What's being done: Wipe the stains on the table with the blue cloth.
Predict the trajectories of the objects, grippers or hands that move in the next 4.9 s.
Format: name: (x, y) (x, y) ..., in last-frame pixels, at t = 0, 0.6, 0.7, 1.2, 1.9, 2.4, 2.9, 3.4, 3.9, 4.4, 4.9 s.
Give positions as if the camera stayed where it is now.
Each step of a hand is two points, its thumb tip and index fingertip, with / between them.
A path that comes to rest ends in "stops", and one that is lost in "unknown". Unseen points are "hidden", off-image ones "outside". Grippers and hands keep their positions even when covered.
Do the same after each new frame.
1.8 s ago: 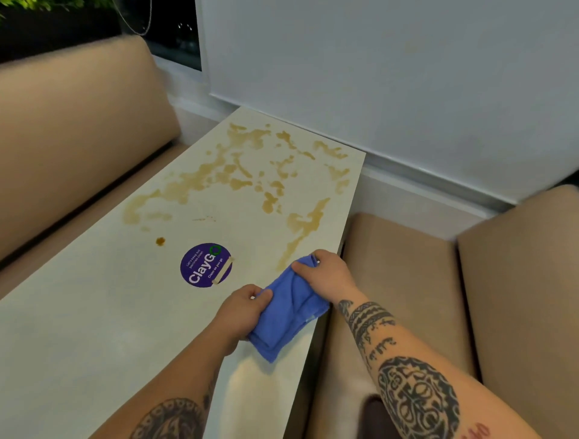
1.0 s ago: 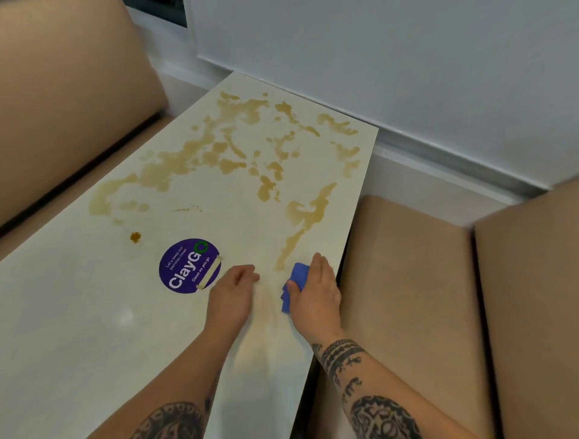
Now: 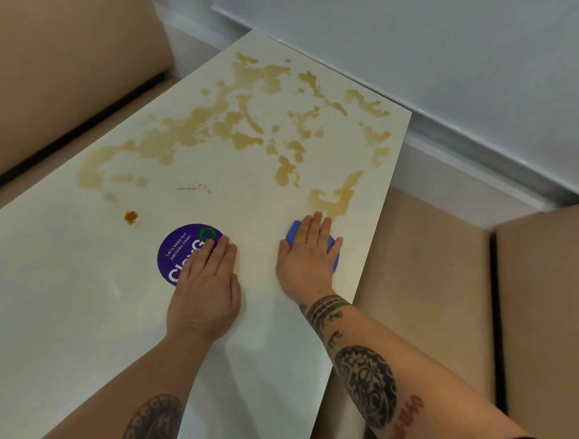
blue cloth: (311, 245) (258, 263) (267, 282) (307, 256) (327, 194) (318, 198) (350, 177) (344, 184) (243, 209) (108, 217) (158, 234)
left hand: (231, 274)/(228, 252) (223, 273)/(223, 244) (219, 274)/(221, 245) (228, 270)/(224, 254) (261, 215)/(251, 200) (262, 215)/(250, 199) (263, 215)/(250, 199) (264, 214)/(251, 198) (230, 208)/(235, 191) (122, 213)/(120, 201) (191, 231)/(173, 211)
right hand: (288, 240)/(312, 218) (240, 275)/(240, 246) (261, 289)/(258, 263) (294, 269)/(292, 247) (311, 189)/(325, 173) (302, 196)/(306, 178) (340, 176)/(346, 160) (334, 184)/(340, 166) (247, 213)/(233, 199) (227, 187)/(211, 174) (244, 208)/(228, 184)

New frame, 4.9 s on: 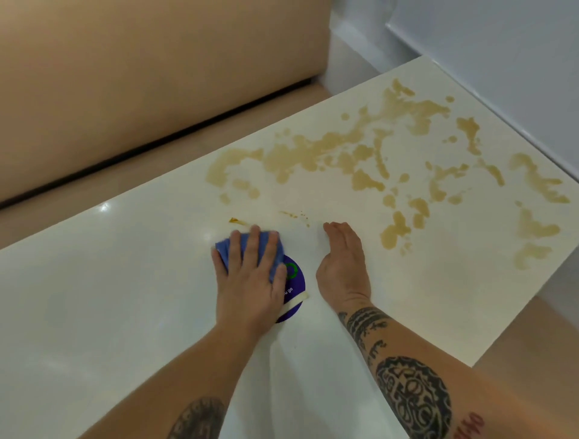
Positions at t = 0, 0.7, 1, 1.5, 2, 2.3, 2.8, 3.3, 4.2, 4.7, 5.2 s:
blue cloth: (249, 251) (248, 225) (281, 221) (284, 220) (255, 221) (254, 232) (235, 187) (229, 153) (237, 165) (258, 155) (253, 142)
left hand: (277, 263)/(269, 234) (269, 234)/(267, 211) (302, 228)/(299, 207) (296, 235)/(301, 216) (282, 223)/(270, 201) (167, 225)/(164, 208) (171, 228)/(163, 206) stops
right hand: (336, 256)/(330, 224) (333, 257)/(324, 233) (333, 258)/(323, 233) (336, 262)/(329, 240) (336, 260)/(330, 237) (292, 229)/(299, 214) (216, 192)/(225, 172) (215, 155)/(232, 131) (225, 176)/(226, 157) (245, 159)/(249, 138) (241, 149)/(241, 133)

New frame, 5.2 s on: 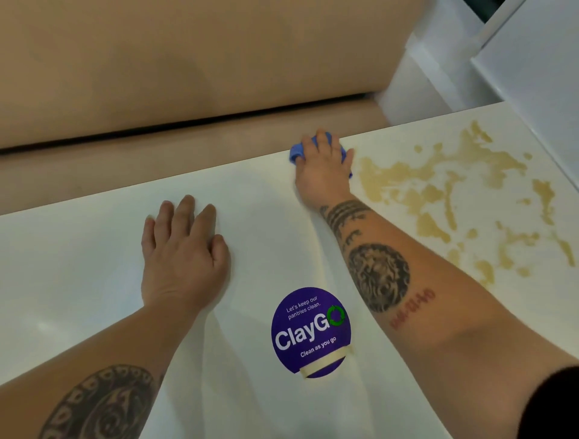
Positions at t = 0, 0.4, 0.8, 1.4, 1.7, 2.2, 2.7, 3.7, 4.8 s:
blue cloth: (318, 153) (322, 158) (348, 219) (417, 362) (455, 360) (454, 331) (444, 336) (484, 312) (482, 286)
left hand: (212, 237)/(207, 207) (211, 238)/(207, 207) (213, 237)/(208, 209) (355, 328)/(361, 312) (368, 314)/(373, 280) (375, 320)/(373, 280) (376, 321)/(372, 280) (372, 318)/(372, 282) (401, 260)/(395, 248)
right hand: (303, 158)/(304, 139) (305, 162)/(309, 144) (332, 228)/(339, 205) (404, 374)/(415, 342) (443, 363)/(463, 338) (444, 342)/(453, 312) (432, 349)/(441, 317) (470, 309)/(489, 289) (477, 295)/(491, 277)

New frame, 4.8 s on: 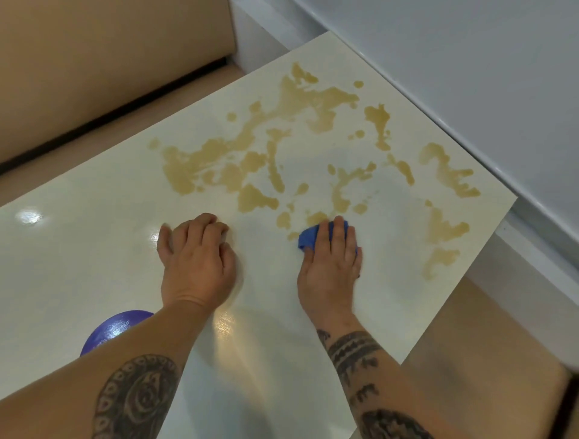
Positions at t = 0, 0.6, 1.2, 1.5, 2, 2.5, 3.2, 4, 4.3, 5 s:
blue cloth: (323, 237) (278, 223) (292, 272) (296, 246) (360, 305) (453, 257) (400, 267) (380, 292) (407, 313) (405, 247)
left hand: (220, 246)/(222, 234) (220, 247)/(222, 233) (219, 247)/(221, 233) (217, 247)/(220, 230) (317, 288)/(320, 263) (357, 280)/(352, 252) (363, 276)/(351, 250) (340, 280)/(340, 255) (441, 345)/(420, 276) (425, 254)/(414, 227)
right hand: (314, 249)/(328, 225) (268, 239)/(273, 213) (292, 294)/(286, 263) (280, 261)/(288, 233) (344, 322)/(349, 289) (442, 262)/(457, 242) (391, 281)/(389, 255) (400, 273)/(381, 273) (429, 291)/(378, 283) (484, 248)/(469, 241)

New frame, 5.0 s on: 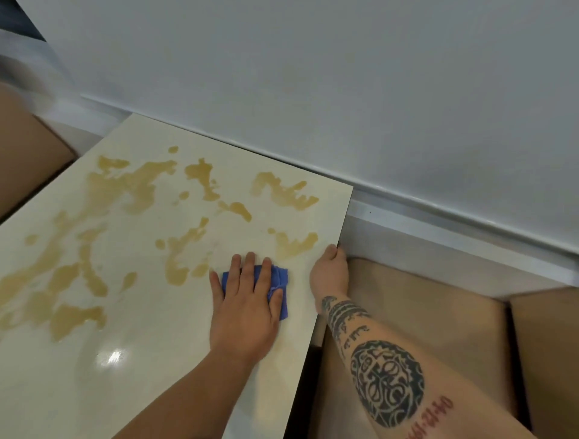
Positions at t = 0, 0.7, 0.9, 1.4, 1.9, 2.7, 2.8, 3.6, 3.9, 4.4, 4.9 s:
blue cloth: (258, 288) (285, 249) (289, 239) (290, 243) (323, 205) (291, 175) (277, 172) (311, 183) (321, 208) (293, 260) (234, 296)
left hand: (274, 287)/(264, 261) (297, 248)/(294, 223) (305, 236)/(296, 212) (259, 249)/(264, 229) (265, 269)/(262, 249) (267, 272)/(262, 250) (266, 271)/(261, 250) (266, 268)/(260, 249) (266, 269)/(260, 249) (229, 292)/(241, 264) (27, 413)/(38, 386)
right hand: (336, 248)/(329, 246) (341, 249)/(329, 245) (340, 248)/(330, 246) (295, 233)/(307, 211) (309, 203)/(330, 186) (280, 172)/(289, 160) (265, 169)/(270, 153) (298, 186)/(302, 172) (312, 210)/(313, 192) (286, 274)/(284, 250) (212, 303)/(227, 275)

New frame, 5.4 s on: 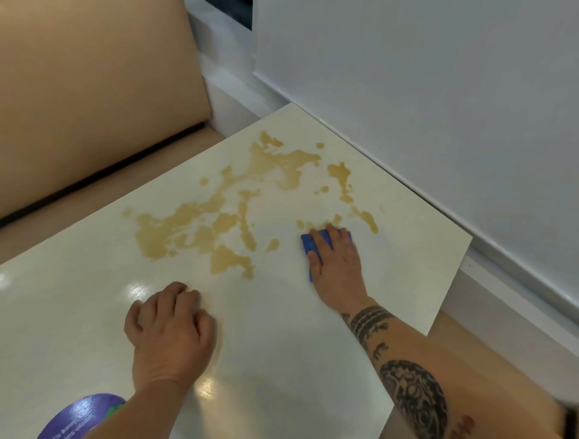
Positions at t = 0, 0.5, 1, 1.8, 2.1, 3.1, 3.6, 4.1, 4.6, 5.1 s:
blue cloth: (323, 249) (309, 228) (278, 250) (256, 257) (192, 286) (128, 300) (128, 214) (131, 203) (198, 248) (187, 248)
left hand: (198, 317)/(198, 306) (198, 316)/(197, 306) (165, 317)/(170, 296) (117, 329)/(120, 307) (116, 329)/(121, 309) (154, 295)/(146, 273) (147, 205)/(135, 190) (153, 197)/(140, 179) (221, 236)/(195, 214) (119, 258)/(111, 240)
right hand: (315, 250)/(317, 232) (305, 228)/(302, 220) (263, 249)/(268, 233) (237, 257)/(249, 239) (173, 305)/(178, 276) (268, 243)/(283, 224) (269, 242)/(282, 221) (269, 241)/(282, 220) (269, 241)/(282, 221) (196, 237)/(200, 218)

